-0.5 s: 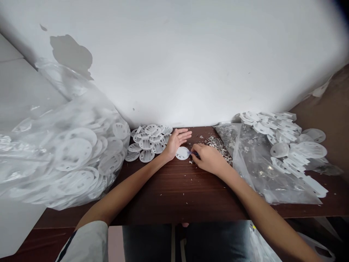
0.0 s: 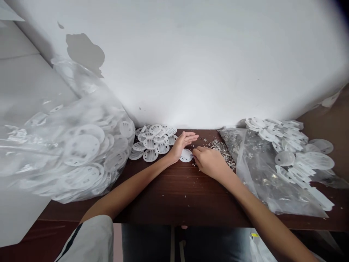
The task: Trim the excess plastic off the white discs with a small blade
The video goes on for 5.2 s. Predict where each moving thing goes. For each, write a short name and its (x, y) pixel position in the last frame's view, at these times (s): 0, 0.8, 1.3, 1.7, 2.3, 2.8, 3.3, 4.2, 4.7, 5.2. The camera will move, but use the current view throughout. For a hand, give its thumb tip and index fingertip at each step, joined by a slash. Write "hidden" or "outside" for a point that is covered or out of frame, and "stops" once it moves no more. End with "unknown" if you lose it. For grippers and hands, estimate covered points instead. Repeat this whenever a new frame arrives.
white plastic disc: (185, 156) (185, 156) (187, 154) (195, 146) (188, 139) stops
small blue-handled blade: (199, 151) (200, 143) (197, 153) (205, 143) (215, 141) (215, 143) (215, 144) stops
left hand: (185, 131)/(197, 134) (181, 129)/(193, 133) (183, 130)/(193, 133) (199, 149)/(202, 142) (192, 136)/(192, 136) (191, 141)/(193, 133) (186, 133)/(192, 131) stops
right hand: (197, 156)/(197, 157) (198, 142)/(197, 141) (192, 156)/(194, 152) (203, 141)/(205, 147) (213, 143)/(213, 138) (203, 147)/(202, 147) (211, 146)/(208, 145) (221, 152)/(221, 154) (226, 154)/(226, 155) (222, 157)/(219, 158)

